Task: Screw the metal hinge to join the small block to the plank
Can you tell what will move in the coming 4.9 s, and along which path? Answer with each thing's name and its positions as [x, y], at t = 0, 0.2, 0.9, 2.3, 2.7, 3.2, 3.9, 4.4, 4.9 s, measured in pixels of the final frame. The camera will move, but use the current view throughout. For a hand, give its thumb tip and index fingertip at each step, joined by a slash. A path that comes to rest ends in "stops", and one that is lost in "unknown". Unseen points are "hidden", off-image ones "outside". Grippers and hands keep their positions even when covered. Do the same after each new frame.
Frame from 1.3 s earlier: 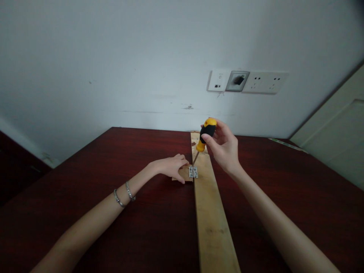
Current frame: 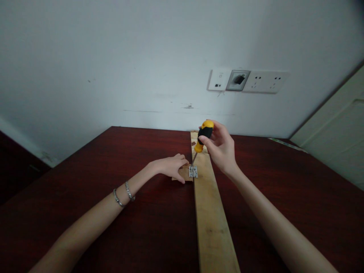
yellow and black screwdriver: [202, 140] [203, 140] [206, 139] [203, 137] [199, 136] [198, 137] [196, 137] stops
right hand: [201, 138]/[207, 124] [201, 138]/[209, 124] [205, 134]/[215, 123] [204, 130]/[208, 114] [198, 127]/[201, 111] [198, 128]/[201, 113] [196, 130]/[199, 114] [192, 132]/[197, 118] [194, 132]/[197, 122]

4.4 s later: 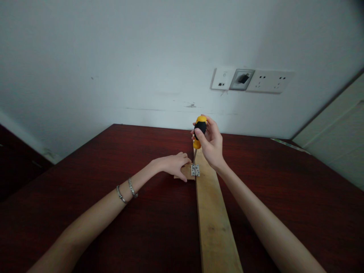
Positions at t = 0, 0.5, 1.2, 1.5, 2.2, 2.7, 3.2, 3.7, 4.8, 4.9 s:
right hand: [197, 130]/[201, 116] [198, 129]/[201, 120] [204, 126]/[201, 116] [197, 129]/[197, 124] [200, 127]/[199, 118] [195, 131]/[194, 123] [193, 135]/[202, 125] [197, 132]/[196, 123] [202, 128]/[205, 119] [203, 129]/[205, 119]

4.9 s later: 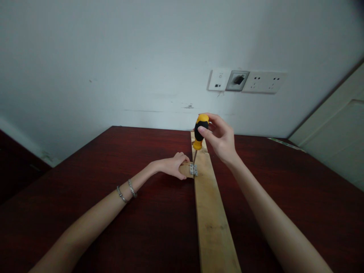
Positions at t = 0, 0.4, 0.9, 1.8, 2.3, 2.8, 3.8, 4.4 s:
yellow and black screwdriver: [199, 137] [208, 142] [205, 142] [202, 144] [202, 144] [202, 144] [201, 145] [200, 146]
right hand: [199, 129]/[201, 119] [209, 134]/[213, 122] [206, 136]/[210, 124] [203, 138]/[207, 127] [202, 139]/[206, 127] [204, 137]/[204, 125] [203, 140]/[201, 125] [199, 143]/[200, 121]

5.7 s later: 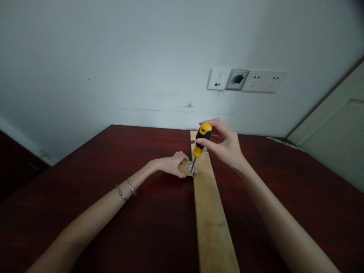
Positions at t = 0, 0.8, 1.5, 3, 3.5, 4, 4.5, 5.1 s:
yellow and black screwdriver: [200, 145] [201, 145] [198, 146] [201, 145] [202, 144] [211, 139] [208, 141] [206, 143]
right hand: [197, 141]/[200, 128] [197, 140]/[195, 123] [196, 143]/[195, 124] [206, 144]/[198, 121] [203, 142]/[201, 120] [214, 136]/[212, 115] [211, 139]/[207, 119] [209, 141]/[205, 120]

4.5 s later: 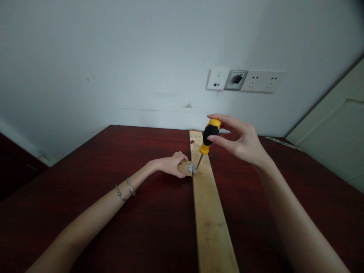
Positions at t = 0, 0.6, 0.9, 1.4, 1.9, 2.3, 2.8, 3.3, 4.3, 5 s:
right hand: [210, 139]/[207, 119] [208, 140]/[204, 120] [207, 140]/[203, 120] [202, 141]/[200, 119] [200, 142]/[200, 122] [205, 141]/[201, 121] [206, 141]/[202, 119] [202, 144]/[198, 127] [201, 141]/[199, 127] [204, 142]/[200, 129]

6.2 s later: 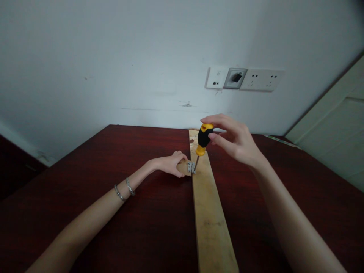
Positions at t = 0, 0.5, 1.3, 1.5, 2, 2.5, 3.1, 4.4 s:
right hand: [210, 136]/[201, 125] [209, 136]/[202, 125] [202, 140]/[199, 127] [208, 136]/[199, 125] [203, 141]/[201, 130] stops

